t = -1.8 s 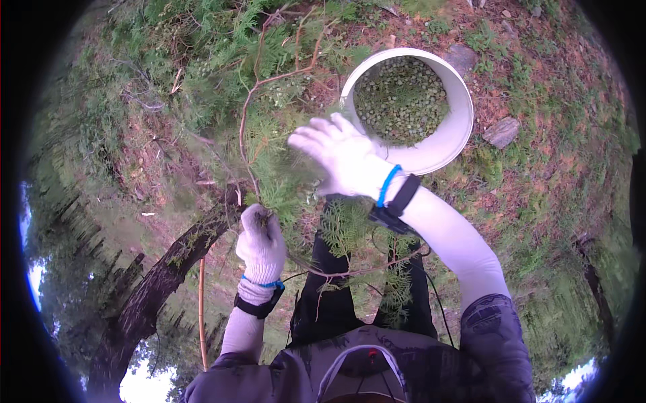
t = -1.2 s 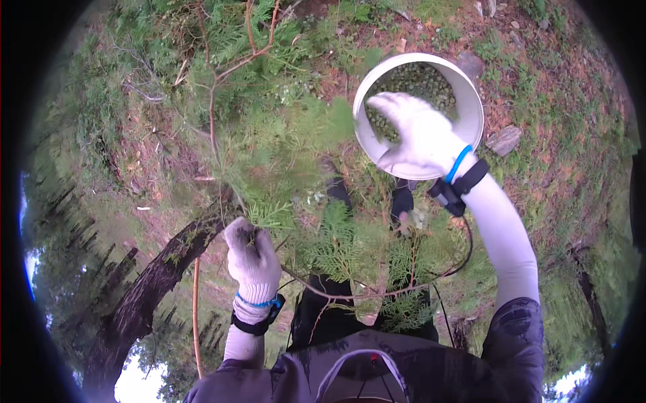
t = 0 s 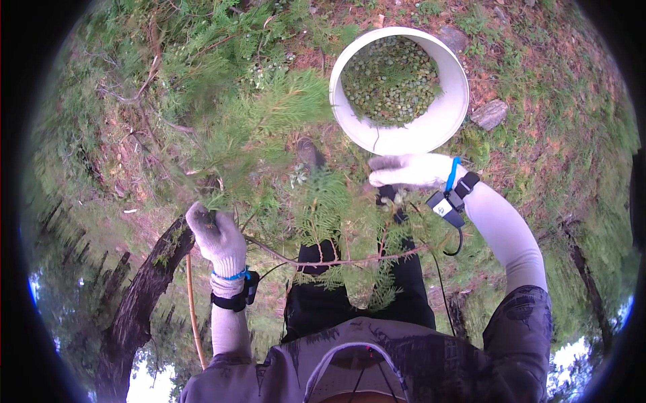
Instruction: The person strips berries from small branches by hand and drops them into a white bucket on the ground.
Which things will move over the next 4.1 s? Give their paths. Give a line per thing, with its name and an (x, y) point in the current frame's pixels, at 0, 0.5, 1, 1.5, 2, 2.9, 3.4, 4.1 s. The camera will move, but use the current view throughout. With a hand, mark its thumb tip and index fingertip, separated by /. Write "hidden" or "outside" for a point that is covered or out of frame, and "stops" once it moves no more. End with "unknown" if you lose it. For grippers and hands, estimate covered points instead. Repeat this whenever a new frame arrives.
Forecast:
long forked reddish cypress branch: (271, 201) (322, 168) (343, 96) (371, 81) (383, 144) (265, 164) (231, 170) hidden
left hand: (216, 213)/(199, 201) (357, 223)/(330, 167) (328, 140)/(320, 141) (361, 138)/(349, 150) (372, 181)/(359, 184) (247, 175)/(245, 188) (220, 194)/(213, 185) (282, 267)/(275, 264)
right hand: (375, 193)/(374, 168) (379, 157)/(377, 153) (477, 107)/(490, 97) (368, 106)/(373, 90) (396, 117)/(386, 103) (321, 247)/(326, 241) (332, 217)/(332, 209) (259, 63)/(256, 40)

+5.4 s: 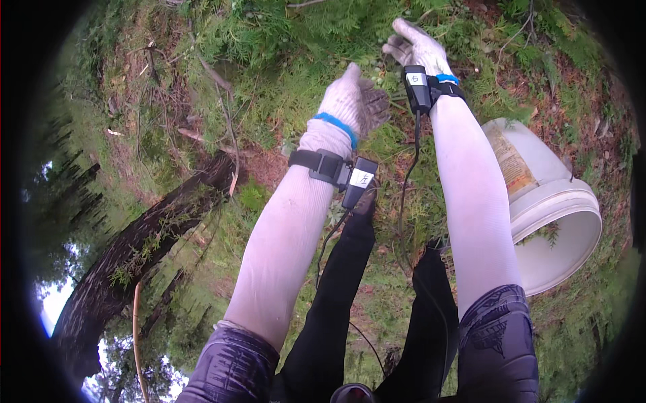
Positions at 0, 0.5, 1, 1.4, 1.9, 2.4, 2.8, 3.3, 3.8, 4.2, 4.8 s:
short cypress sprig with pale berry clusters: (378, 77) (349, 207) (469, 268) (472, 274) (437, 271) (446, 259) (476, 255) (263, 252) hidden hidden hidden
left hand: (351, 63)/(372, 83) (377, 205)/(382, 201) (483, 315)/(480, 310) (492, 298)/(492, 295) (459, 285)/(457, 276) (472, 282)/(473, 269) (500, 313)/(499, 285) (261, 291)/(238, 285) (532, 275)/(537, 258) (506, 268)/(526, 234) (274, 111)/(282, 96)
right hand: (396, 25)/(395, 23) (379, 269)/(377, 261) (497, 281)/(483, 272) (544, 215)/(525, 210) (459, 262)/(465, 256) (536, 280)/(524, 262) (472, 304)/(478, 291) (491, 210)/(505, 190) (528, 271)/(531, 262) (509, 321)/(512, 318) (426, 337)/(425, 334)

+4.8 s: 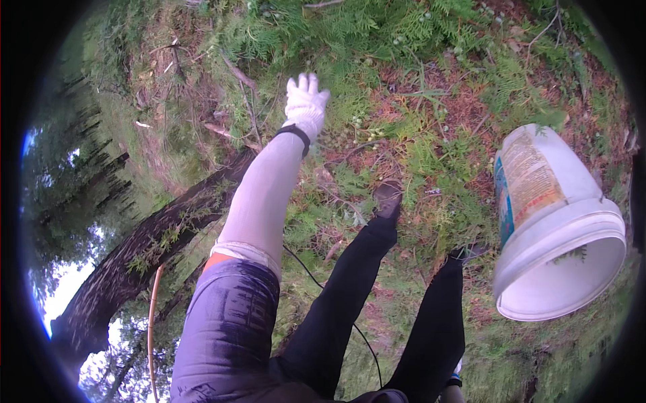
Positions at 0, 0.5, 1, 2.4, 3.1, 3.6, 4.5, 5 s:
bushy cypress branch with berries: (333, 106) (345, 122) hidden (513, 385) outside outside hidden outside
left hand: (312, 106)/(320, 91) (333, 119)/(337, 115) (440, 306)/(464, 302) (479, 360)/(477, 359) outside (487, 402)/outside outside outside/(475, 389)
right hand: (445, 350)/(445, 347) (448, 349)/(447, 346) (472, 342)/(481, 335) (538, 232)/(531, 229) (539, 324)/(516, 304) (566, 264)/(561, 269) (487, 336)/(461, 316) (552, 272)/(534, 279)

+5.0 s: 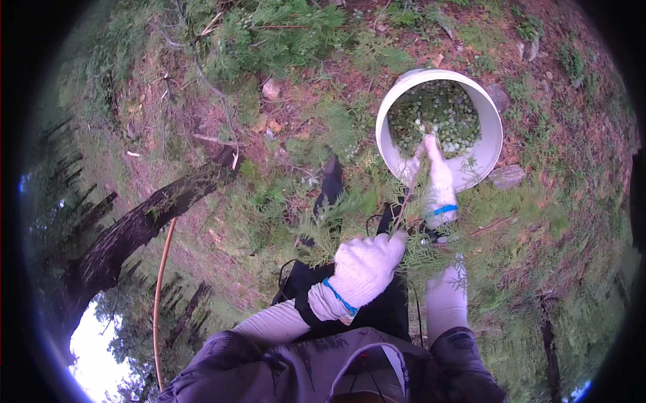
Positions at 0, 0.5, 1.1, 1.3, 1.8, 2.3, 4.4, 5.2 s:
bushy cypress branch with berries: (399, 222) (403, 236) (425, 249) (408, 245) hidden hidden hidden hidden
left hand: (384, 257)/(396, 234) (408, 296)/(416, 285) (412, 307)/(417, 298) (386, 296)/(392, 289) (268, 252)/(267, 250) (316, 141)/(314, 139) (229, 196)/(230, 194) (248, 65)/(264, 65)
right hand: (429, 140)/(421, 153) (447, 181)/(432, 183) (406, 164)/(392, 166) (425, 183)/(415, 188) (434, 227)/(433, 233) (410, 235)/(423, 228) (387, 206)/(414, 193) (313, 175)/(331, 172)

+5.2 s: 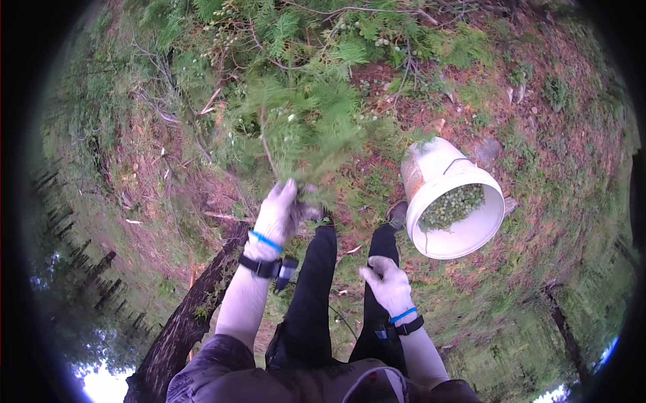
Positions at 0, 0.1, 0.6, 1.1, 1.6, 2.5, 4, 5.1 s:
large cypress branch with long red stem: (298, 141) (293, 178) (262, 246) (282, 151) (384, 243) (303, 258) (442, 292) (462, 314)
left hand: (290, 181)/(301, 175) (304, 233)/(308, 216) (262, 317)/(261, 308) (273, 236)/(271, 240) (347, 308)/(352, 293) (303, 335)/(308, 317) (424, 284)/(416, 299) (428, 320)/(423, 334)
right hand: (363, 270)/(373, 261) (374, 255)/(379, 248) (400, 259)/(400, 252) (367, 269)/(365, 262) (435, 243)/(423, 229) (466, 193)/(450, 193) (436, 264)/(423, 258) (477, 197)/(471, 196)

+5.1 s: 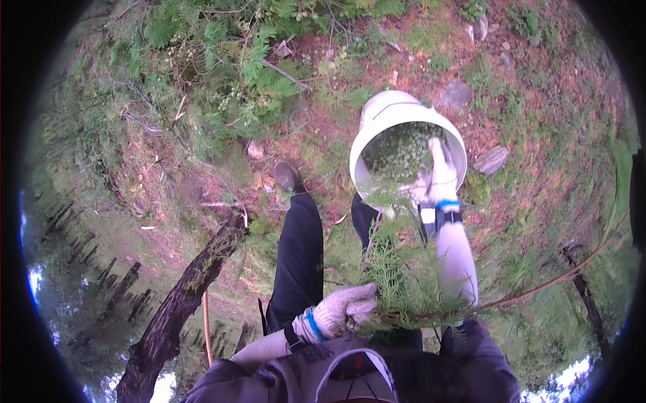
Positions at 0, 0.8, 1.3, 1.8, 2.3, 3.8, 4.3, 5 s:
large cypress branch with long red stem: (414, 277) (294, 249) (271, 283) hidden hidden hidden hidden hidden
forked cypress branch with browned tip: hidden (243, 115) (243, 115) (243, 115) (246, 123) (285, 187) (368, 190) (364, 188)
left hand: (371, 282)/(361, 298) (267, 263)/(249, 285) (287, 316)/(286, 318) (233, 202)/(234, 197) (209, 155)/(211, 158) (207, 245)/(188, 210) (358, 238)/(343, 215) (358, 211)/(350, 208)
right hand: (437, 141)/(435, 142) (433, 162)/(440, 145) (350, 172)/(362, 160) (196, 128)/(190, 112) (211, 142)/(216, 136) (283, 175)/(285, 154) (383, 217)/(381, 212) (377, 199)/(379, 179)

